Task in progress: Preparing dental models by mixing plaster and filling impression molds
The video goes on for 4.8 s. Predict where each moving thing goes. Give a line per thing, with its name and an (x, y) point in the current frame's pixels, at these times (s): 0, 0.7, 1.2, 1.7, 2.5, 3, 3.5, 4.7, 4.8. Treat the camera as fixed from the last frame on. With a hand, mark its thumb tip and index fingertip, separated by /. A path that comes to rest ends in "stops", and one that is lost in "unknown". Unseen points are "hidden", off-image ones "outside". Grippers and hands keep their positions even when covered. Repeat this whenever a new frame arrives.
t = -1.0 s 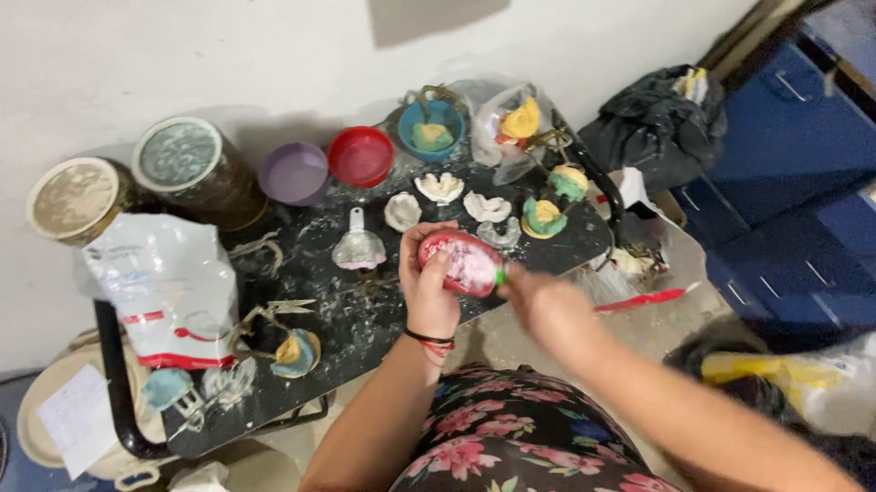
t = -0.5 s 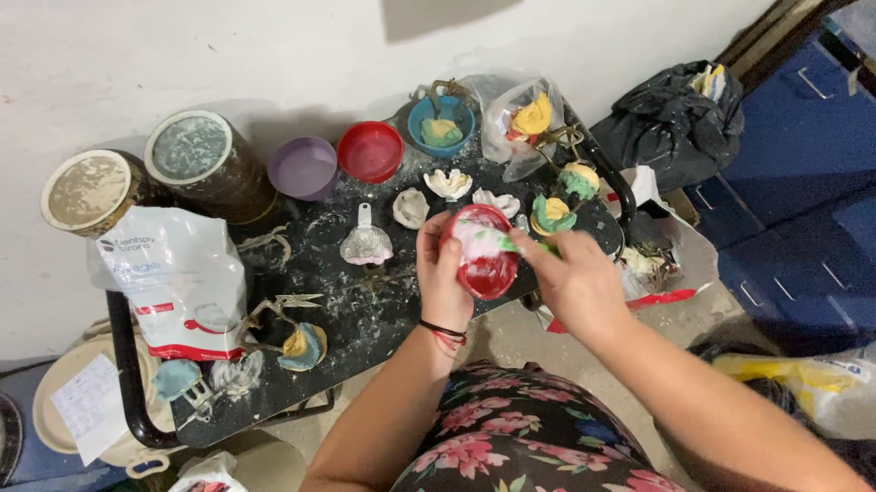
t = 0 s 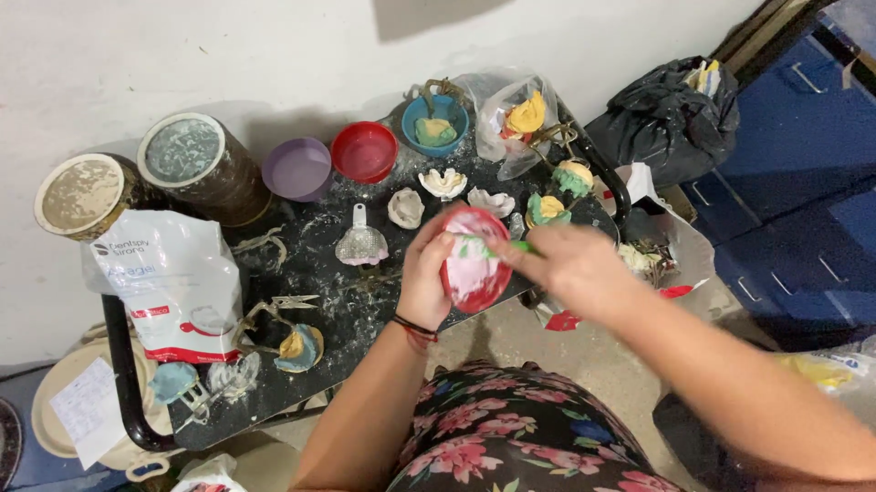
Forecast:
red rubber mixing bowl with pink paste: (474, 260) (474, 252) (502, 273) (461, 257) (476, 256) (471, 248) (482, 240) stops
green mixing spatula: (509, 246) (508, 246) (527, 228) (485, 297) (508, 245) (520, 217) (535, 214) (506, 255) (486, 273)
left hand: (459, 234)/(466, 207) (467, 244)/(464, 204) (480, 262)/(488, 235) (449, 254)/(423, 227) (459, 233)/(468, 199) (471, 249)/(466, 204) (485, 270)/(476, 185) (465, 217)/(455, 202) (480, 225)/(456, 193)
right hand: (517, 262)/(498, 239) (523, 254)/(521, 243) (528, 233)/(530, 227) (486, 311)/(479, 312) (526, 261)/(506, 241) (525, 232)/(528, 228) (541, 221)/(539, 213) (530, 283)/(509, 251) (498, 315)/(489, 285)

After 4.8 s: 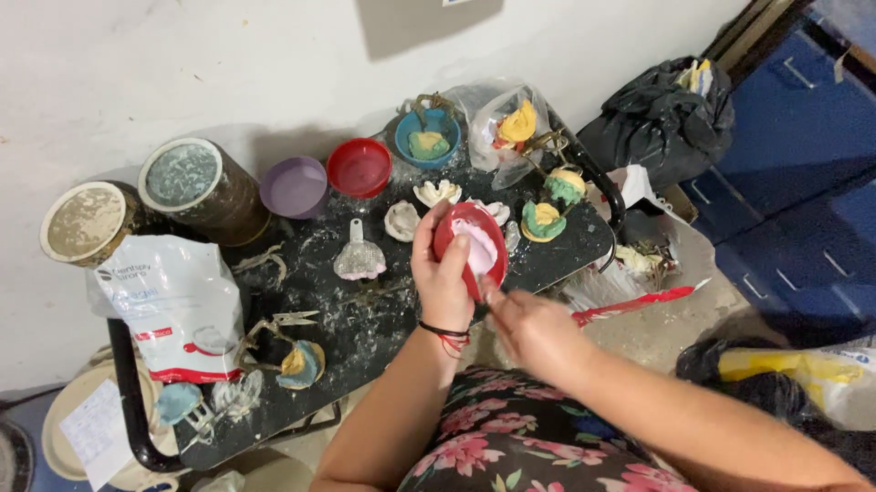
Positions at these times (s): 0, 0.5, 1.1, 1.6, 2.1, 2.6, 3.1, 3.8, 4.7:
red rubber mixing bowl with pink paste: (472, 250) (473, 255) (475, 259) (479, 257) (470, 253) (455, 261) (454, 260) (516, 271) (496, 259)
green mixing spatula: (482, 284) (499, 281) (528, 233) (523, 227) (520, 268) (566, 277) (564, 296) (537, 232) (509, 267)
left hand: (473, 237)/(449, 207) (471, 253)/(456, 210) (488, 261)/(479, 216) (475, 255)/(464, 218) (443, 245)/(441, 220) (431, 238)/(433, 226) (435, 245)/(432, 227) (506, 300)/(504, 230) (467, 242)/(487, 213)
right hand: (495, 325)/(485, 295) (499, 297)/(501, 283) (530, 246)/(527, 233) (531, 236)/(533, 224) (512, 286)/(515, 272) (589, 288)/(572, 282) (569, 299)/(565, 305) (551, 230)/(552, 225) (539, 280)/(531, 270)

